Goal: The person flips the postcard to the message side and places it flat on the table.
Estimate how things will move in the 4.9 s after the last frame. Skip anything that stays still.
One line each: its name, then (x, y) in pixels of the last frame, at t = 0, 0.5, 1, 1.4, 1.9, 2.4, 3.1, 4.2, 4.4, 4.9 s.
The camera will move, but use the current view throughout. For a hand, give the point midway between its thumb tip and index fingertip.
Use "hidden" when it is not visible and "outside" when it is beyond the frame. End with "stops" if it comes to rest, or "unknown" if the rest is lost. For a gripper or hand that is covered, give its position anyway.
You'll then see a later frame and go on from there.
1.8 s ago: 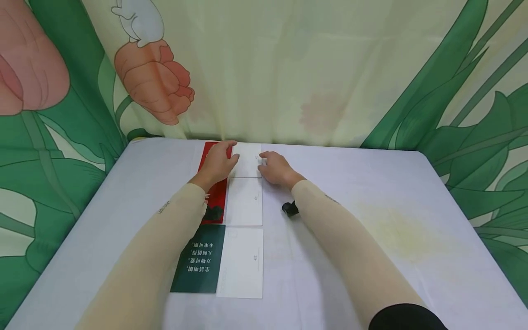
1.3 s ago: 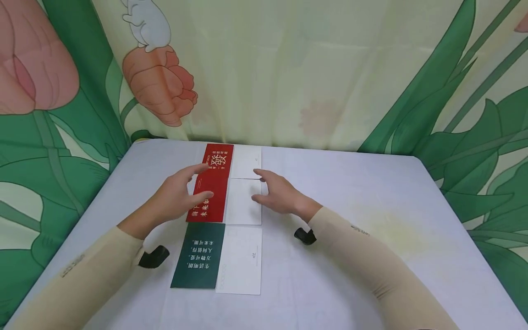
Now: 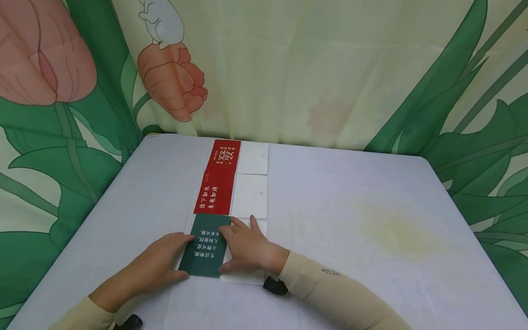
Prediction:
dark green postcard with white back: (205, 245) (204, 246) (203, 244) (202, 238) (202, 233) (200, 222) (199, 222) (200, 239) stops
left hand: (195, 261) (193, 264) (192, 263) (187, 246) (185, 236) (179, 221) (178, 220) (183, 234) stops
right hand: (221, 252) (219, 256) (220, 245) (221, 242) (222, 235) (219, 229) (223, 223) (223, 237) (222, 241) (222, 242)

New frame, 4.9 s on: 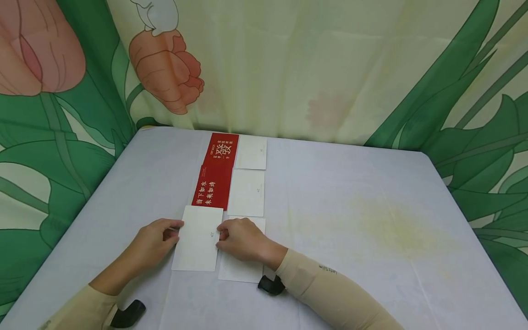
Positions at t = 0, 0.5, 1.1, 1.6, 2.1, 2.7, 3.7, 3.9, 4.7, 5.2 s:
left hand: (181, 234) (180, 234) (181, 234) (180, 236) (184, 240) (187, 221) (187, 227) (183, 227) (183, 236) (187, 207)
right hand: (220, 239) (218, 242) (219, 244) (218, 247) (223, 237) (228, 211) (227, 200) (228, 202) (228, 206) (226, 196)

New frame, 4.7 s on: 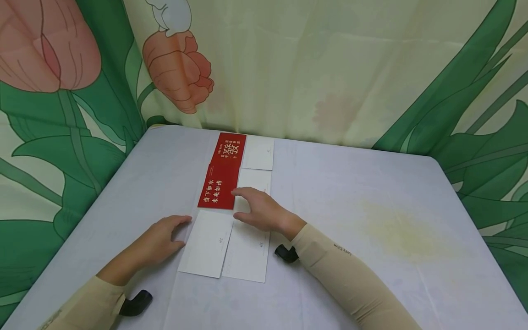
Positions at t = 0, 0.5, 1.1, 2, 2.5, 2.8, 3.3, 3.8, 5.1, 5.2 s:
red postcard with two lines of text: (219, 186) (219, 186) (220, 187) (221, 180) (220, 180) (216, 180) (211, 164) (212, 167) (220, 183) (220, 184)
left hand: (190, 233) (195, 205) (212, 196) (209, 191) (208, 191) (205, 186) (194, 165) (194, 158) (206, 179) (206, 180)
right hand: (234, 205) (233, 195) (230, 188) (232, 191) (234, 182) (232, 177) (229, 168) (231, 165) (236, 179) (236, 179)

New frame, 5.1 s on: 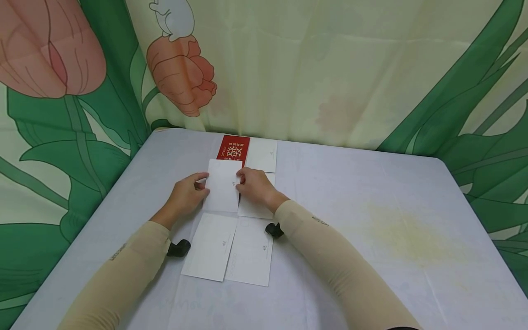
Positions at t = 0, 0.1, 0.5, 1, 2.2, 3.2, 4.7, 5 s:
left hand: (209, 182) (209, 183) (209, 185) (209, 187) (210, 188) (209, 188) (217, 158) (218, 157)
right hand: (239, 181) (239, 182) (238, 185) (237, 188) (237, 189) (239, 191) (244, 155) (241, 159)

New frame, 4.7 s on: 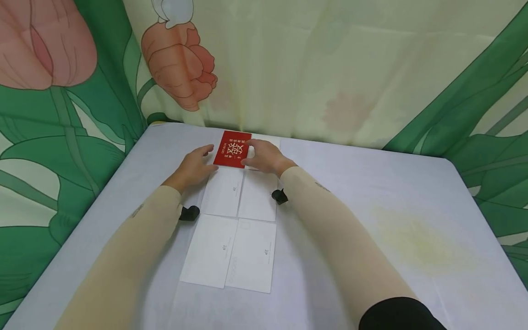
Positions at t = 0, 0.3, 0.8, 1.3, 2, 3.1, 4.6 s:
red postcard with large gold character: (233, 149) (233, 149) (233, 148) (233, 148) (232, 148) (231, 143) (231, 136)
left hand: (218, 156) (218, 154) (220, 157) (221, 157) (220, 157) (217, 142) (218, 135)
right hand: (246, 153) (243, 157) (240, 158) (240, 159) (240, 160) (242, 151) (248, 137)

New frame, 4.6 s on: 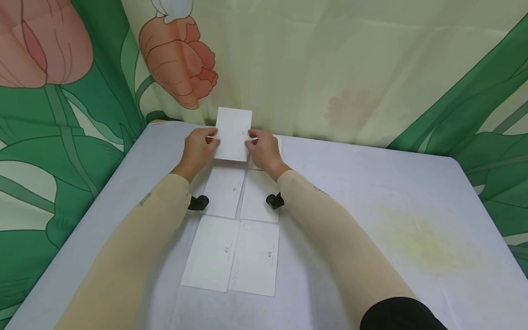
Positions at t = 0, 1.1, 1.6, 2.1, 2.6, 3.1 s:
red postcard with large gold character: (233, 135) (234, 145) stops
left hand: (219, 134) (222, 143) (223, 145) (225, 148) stops
right hand: (249, 136) (250, 150) (250, 152) stops

